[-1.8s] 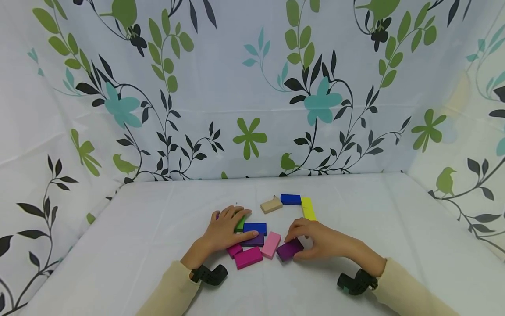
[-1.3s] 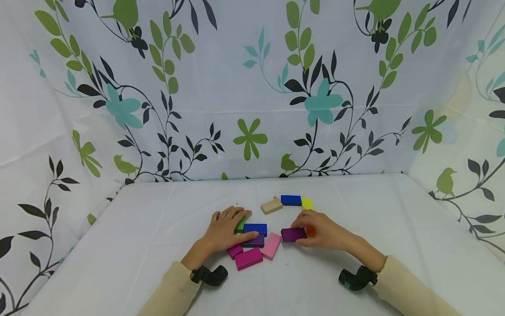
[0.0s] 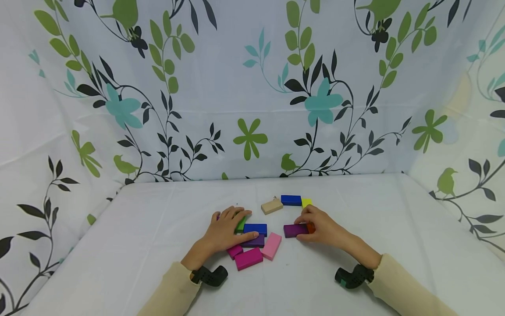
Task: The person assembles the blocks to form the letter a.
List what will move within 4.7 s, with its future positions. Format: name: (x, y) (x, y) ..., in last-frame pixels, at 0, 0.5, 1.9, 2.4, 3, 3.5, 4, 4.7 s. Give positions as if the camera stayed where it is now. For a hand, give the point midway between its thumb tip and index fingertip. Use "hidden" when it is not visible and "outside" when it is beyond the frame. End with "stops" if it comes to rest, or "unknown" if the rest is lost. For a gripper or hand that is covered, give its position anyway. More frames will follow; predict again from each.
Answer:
right hand: (292, 231) (292, 231) (278, 237) (267, 247) (264, 250) (266, 246) stops

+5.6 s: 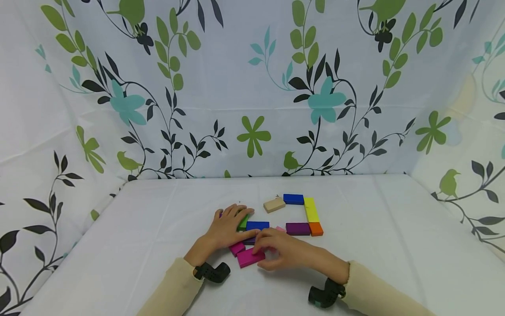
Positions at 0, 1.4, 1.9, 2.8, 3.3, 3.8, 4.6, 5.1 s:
long magenta block: (250, 257) (253, 264) (263, 268) (289, 268) (304, 262) (314, 256) (324, 251) (329, 246)
right hand: (252, 260) (250, 265) (260, 269) (285, 269) (300, 263) (310, 258) (319, 255) (323, 248)

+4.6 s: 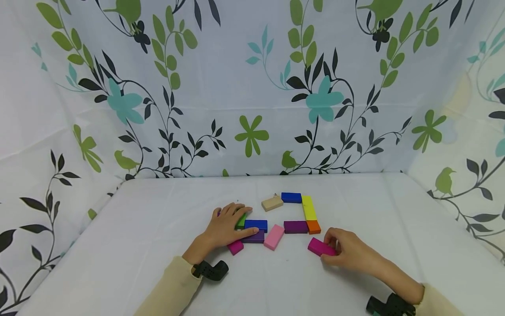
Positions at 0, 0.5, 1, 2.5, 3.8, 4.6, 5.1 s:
right hand: (317, 252) (321, 246) (319, 243) (320, 234) (311, 226) stops

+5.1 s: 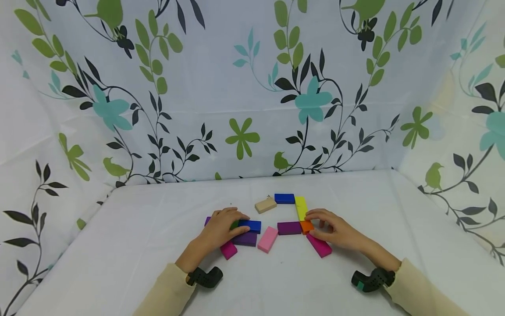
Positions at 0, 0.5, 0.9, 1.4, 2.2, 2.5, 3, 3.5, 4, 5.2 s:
blue block: (249, 226) (249, 227) (249, 226) (249, 226) (254, 222) (256, 227) (259, 236) (264, 249) (265, 260) (269, 267)
left hand: (245, 223) (246, 225) (245, 225) (245, 224) (250, 221) (253, 226) (257, 234) (260, 246) (262, 257) (263, 264)

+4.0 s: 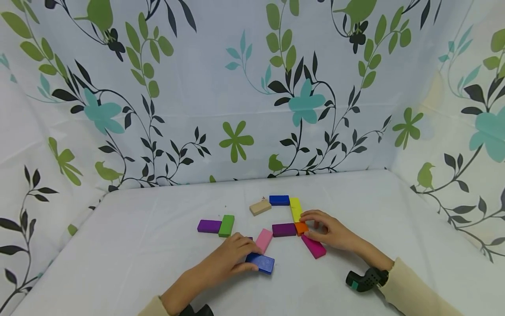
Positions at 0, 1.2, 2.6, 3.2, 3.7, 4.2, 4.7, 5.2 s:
blue block: (260, 262) (264, 269) (263, 268) (261, 269) (263, 273) stops
left hand: (257, 260) (258, 267) (260, 271) (256, 265) (240, 243) (236, 242) (237, 240) (238, 236)

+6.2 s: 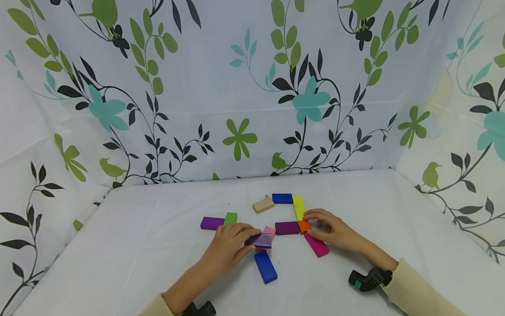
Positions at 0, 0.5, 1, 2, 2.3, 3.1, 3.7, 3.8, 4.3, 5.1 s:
dark violet block: (258, 240) (266, 249) (275, 259) (289, 280) (291, 280) stops
left hand: (253, 239) (262, 247) (271, 258) (285, 279) (287, 279) (289, 285) (289, 283) (289, 283) (290, 281) (269, 251)

